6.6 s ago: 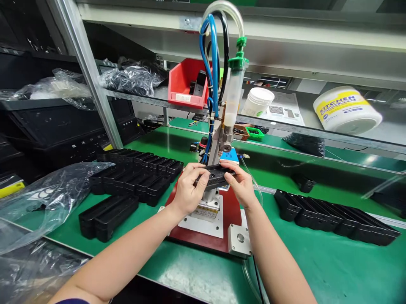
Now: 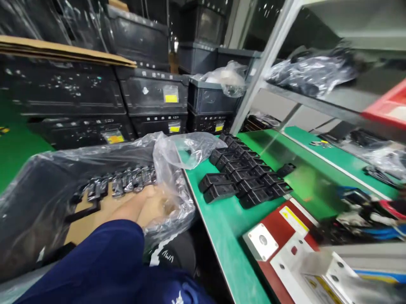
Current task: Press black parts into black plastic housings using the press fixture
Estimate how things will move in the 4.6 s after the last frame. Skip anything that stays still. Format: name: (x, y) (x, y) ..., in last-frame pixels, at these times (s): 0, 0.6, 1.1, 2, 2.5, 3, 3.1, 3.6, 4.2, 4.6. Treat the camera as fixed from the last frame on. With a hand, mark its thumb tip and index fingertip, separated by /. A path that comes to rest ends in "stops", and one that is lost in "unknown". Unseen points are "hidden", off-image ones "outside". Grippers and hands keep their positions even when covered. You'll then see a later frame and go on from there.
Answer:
black ribbed plastic housing: hidden hidden (148, 189) outside outside outside outside outside outside outside

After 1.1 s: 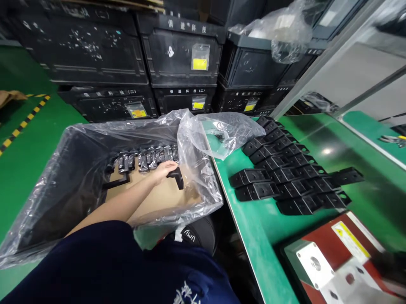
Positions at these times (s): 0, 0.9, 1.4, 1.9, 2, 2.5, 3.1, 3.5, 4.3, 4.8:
black ribbed plastic housing: (175, 175) outside outside outside outside outside outside hidden outside outside

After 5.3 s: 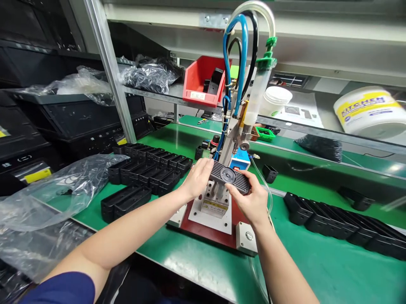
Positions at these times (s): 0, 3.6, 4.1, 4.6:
left hand: (212, 161)/(215, 170) (226, 183)/(233, 177) (233, 198)/(238, 177) (175, 222)/(182, 212)

